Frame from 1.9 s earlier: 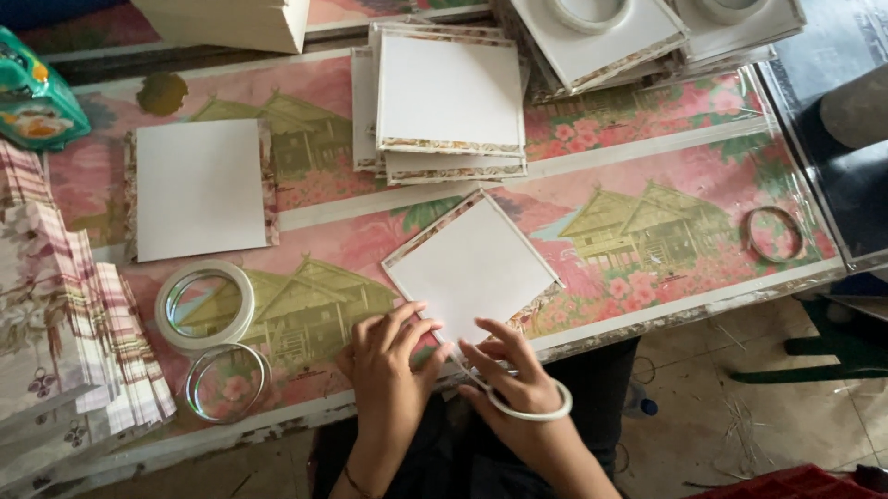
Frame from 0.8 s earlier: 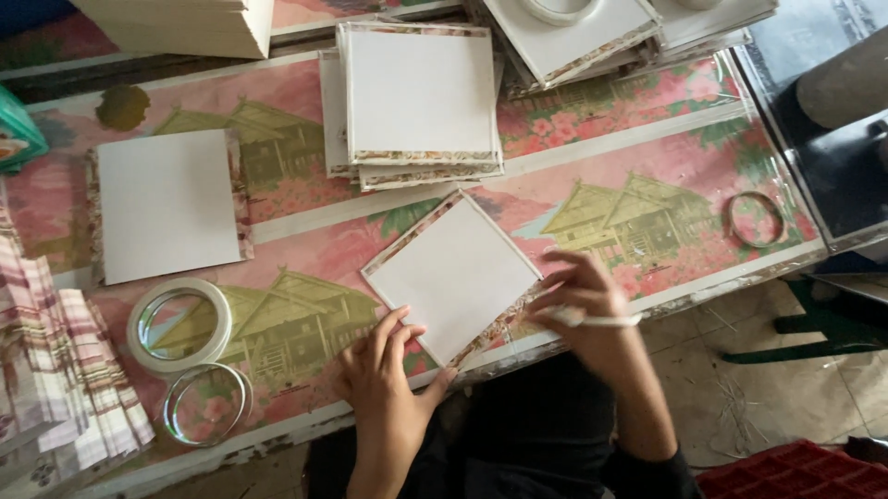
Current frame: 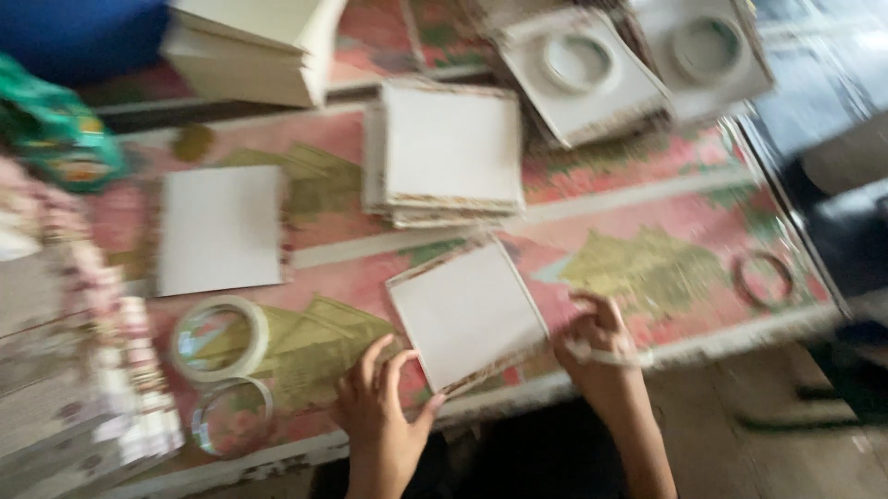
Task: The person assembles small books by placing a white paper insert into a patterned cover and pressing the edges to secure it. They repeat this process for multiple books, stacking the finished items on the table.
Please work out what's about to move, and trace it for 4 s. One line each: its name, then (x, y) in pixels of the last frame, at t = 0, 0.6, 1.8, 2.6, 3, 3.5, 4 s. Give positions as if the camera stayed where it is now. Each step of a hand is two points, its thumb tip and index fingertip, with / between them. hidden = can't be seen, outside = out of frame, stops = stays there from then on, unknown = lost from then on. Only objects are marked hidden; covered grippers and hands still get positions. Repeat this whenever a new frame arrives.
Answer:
white card with floral edges: (466, 313) (431, 313) (443, 269) (448, 139) stops
white card with floral edges: (222, 229) (222, 229) (222, 229) (292, 246) (390, 311) (441, 332) (472, 346)
thin white tape roll: (608, 355) (545, 396) (620, 364) (620, 366) (557, 364) (532, 306) (547, 453)
left hand: (440, 401)/(412, 357) (493, 377)/(480, 328) (456, 315)/(474, 278) (402, 284)/(350, 251) (472, 365)/(457, 339) (435, 409)/(419, 368) (417, 402)/(410, 374)
right hand: (556, 340)/(564, 345) (515, 379)/(512, 361) (571, 309)/(578, 309) (577, 309)/(583, 309) (503, 317)/(505, 305) (459, 260)/(478, 246) (483, 405)/(480, 399)

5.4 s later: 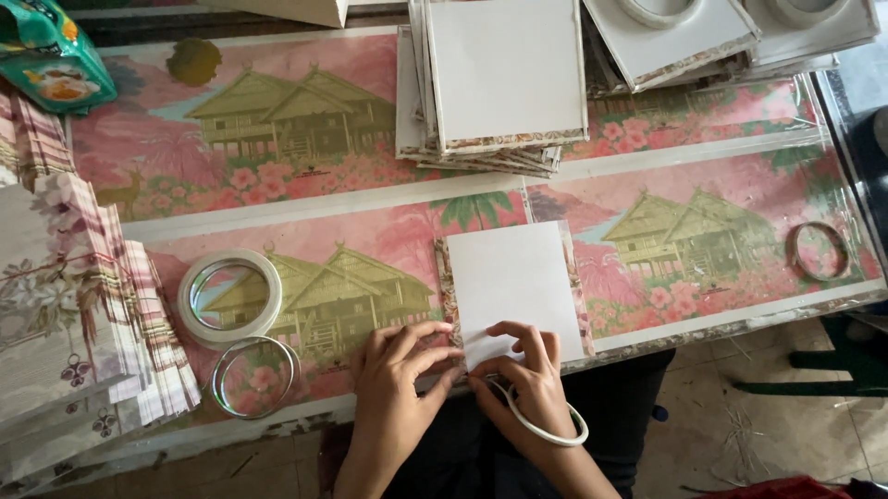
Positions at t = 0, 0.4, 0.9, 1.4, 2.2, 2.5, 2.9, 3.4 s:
white card with floral edges: (512, 295) (513, 293) (515, 296) (510, 297) (516, 291) (507, 271) stops
thin white tape roll: (544, 413) (546, 418) (677, 394) (660, 386) (587, 415) (570, 404) (565, 410) (573, 427)
left hand: (459, 369)/(461, 356) (460, 376)/(461, 354) (456, 377)/(454, 358) (453, 377)/(449, 360) (516, 363)/(498, 342) (472, 338)/(470, 331) (452, 339)/(466, 331) (471, 361)/(461, 334)
right hand: (471, 379)/(476, 378) (472, 384)/(474, 377) (602, 354)/(611, 357) (591, 347)/(600, 353) (536, 371)/(544, 372) (494, 367)/(495, 357) (480, 385)/(488, 358) (513, 381)/(507, 373)

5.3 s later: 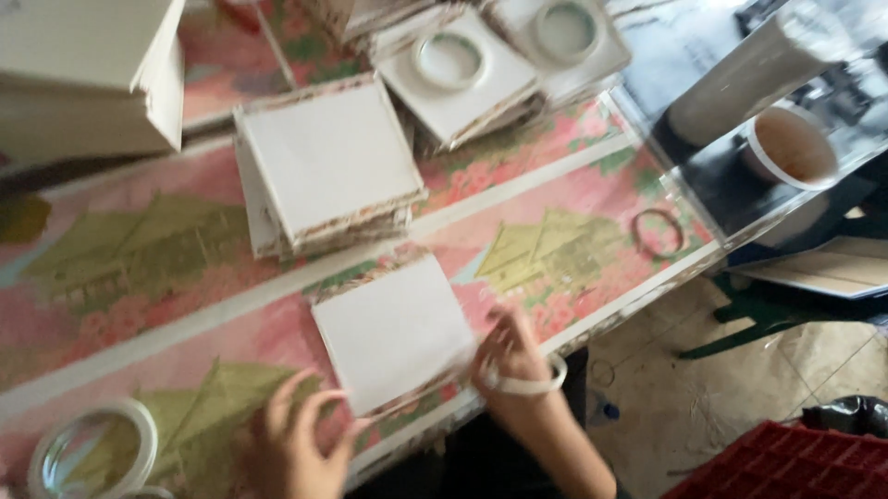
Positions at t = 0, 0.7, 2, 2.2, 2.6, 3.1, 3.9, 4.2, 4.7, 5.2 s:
white card with floral edges: (394, 333) (409, 344) (411, 347) (415, 346) (414, 346) (408, 324) (420, 335) (415, 337) (416, 335) (407, 334)
thin white tape roll: (524, 377) (470, 474) (545, 388) (559, 367) (562, 371) (483, 439) (492, 450) (483, 427) (569, 360) (550, 373)
left hand: (364, 424)/(337, 402) (387, 428)/(375, 414) (393, 445)/(377, 424) (392, 444)/(376, 422) (390, 447)/(374, 424) (399, 401)/(380, 381) (399, 430)/(387, 405) (403, 434)/(387, 406) (403, 431)/(387, 410) (383, 427)/(367, 409)
right hand: (504, 326)/(490, 327) (405, 463)/(402, 442) (474, 387)/(481, 380) (497, 365)/(504, 361) (497, 361)/(506, 359) (430, 418)/(435, 415) (426, 424)/(430, 421) (417, 413)/(428, 411) (502, 357)/(510, 353) (496, 354)/(501, 353)

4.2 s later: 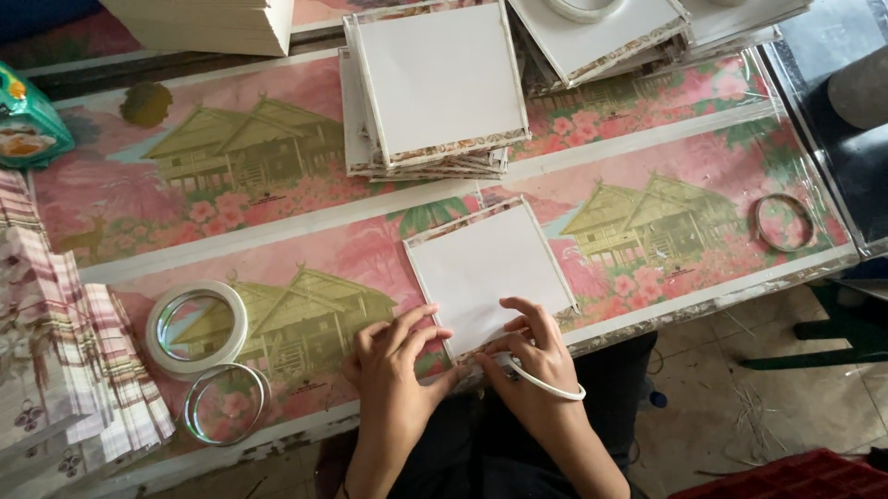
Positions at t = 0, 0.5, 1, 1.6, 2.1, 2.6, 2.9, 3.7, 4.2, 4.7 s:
white card with floral edges: (488, 280) (490, 278) (480, 275) (465, 270) (466, 273) (468, 271) (463, 309) (427, 131) (418, 163) (418, 180)
stack of white cards with floral edges: (427, 101) (427, 101) (427, 101) (427, 101) (427, 101) (427, 101) (427, 101) (426, 106) (411, 124) (405, 144)
thin white tape roll: (544, 380) (652, 334) (621, 344) (608, 360) (607, 403) (596, 386) (620, 355) (527, 165) (523, 165) (520, 164)
left hand: (460, 369)/(450, 340) (461, 367)/(450, 343) (443, 359)/(430, 339) (524, 329)/(525, 285) (534, 329)/(520, 284) (502, 295)/(465, 191) (468, 273)/(433, 225) (412, 101)/(362, 125) (402, 136)/(355, 155) (408, 139)/(349, 137)
right hand: (479, 353)/(490, 353) (577, 317)/(586, 314) (565, 314)/(571, 314) (553, 328)/(550, 323) (559, 359)/(560, 361) (552, 365)/(560, 338) (567, 335)/(592, 293) (472, 122)/(524, 94) (454, 132)/(505, 103) (452, 136)/(496, 105)

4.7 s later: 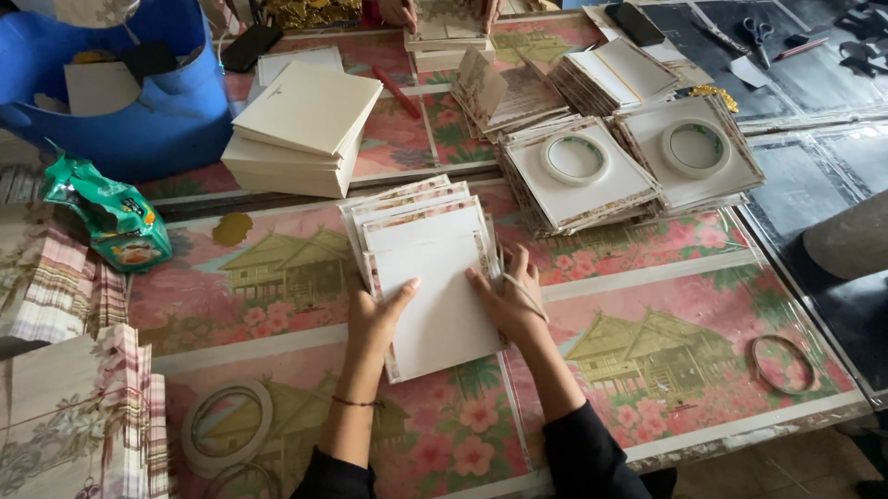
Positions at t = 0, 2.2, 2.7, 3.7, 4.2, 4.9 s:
stack of white cards with floral edges: (427, 274) (424, 432) (415, 420) (438, 399) (447, 388) (452, 408)
thin white tape roll: (524, 297) hidden outside (550, 432) (551, 457) (547, 453)
left hand: (429, 273)/(383, 266) (381, 394)/(353, 367) (315, 454)/(302, 393) (382, 409)/(364, 399) (433, 447)/(377, 375) (427, 437)/(378, 377)

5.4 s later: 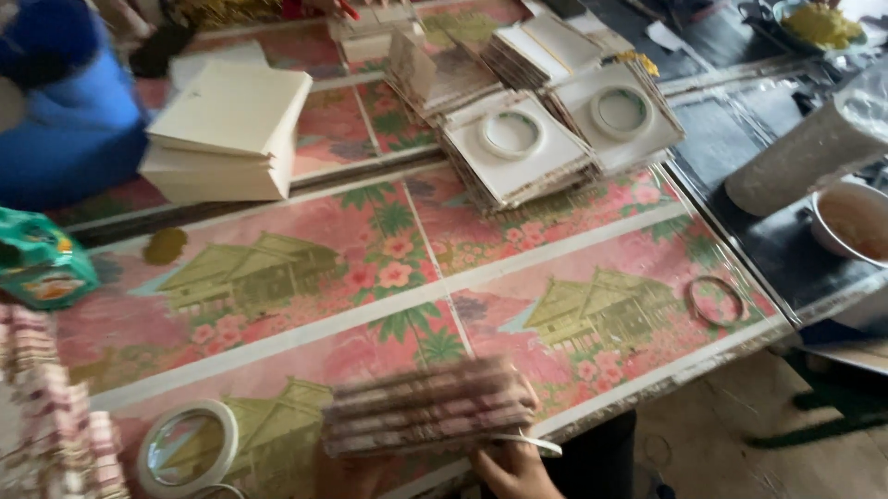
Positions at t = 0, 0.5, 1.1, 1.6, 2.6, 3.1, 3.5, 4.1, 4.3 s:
stack of white cards with floral edges: (427, 408) (572, 206) (577, 93) (613, 110) (572, 147) stops
thin white tape roll: (524, 444) (669, 154) (764, 136) (722, 131) (595, 306) (531, 395) (539, 402) (552, 415) (551, 413)
white tape roll with green-printed core: (620, 112) (620, 112) (710, 76) (685, 45) hidden hidden hidden hidden hidden
banded bundle of floral covers: (39, 444) (39, 444) (39, 444) (39, 444) (39, 444) (39, 444) (32, 459) (19, 451) (93, 423)
left hand: (380, 438)/(379, 418) (830, 38)/(602, 71) (573, 97)/(512, 85) (622, 110)/(581, 127) (202, 433)/(122, 409) outside outside outside outside
right hand: (477, 448)/(482, 425) (624, 143)/(651, 88) (703, 88)/(723, 78) (668, 96)/(691, 73) (624, 210)/(629, 197) (500, 379)/(496, 367) (502, 372)/(503, 358) (501, 377)/(501, 363) (505, 379)/(503, 359)

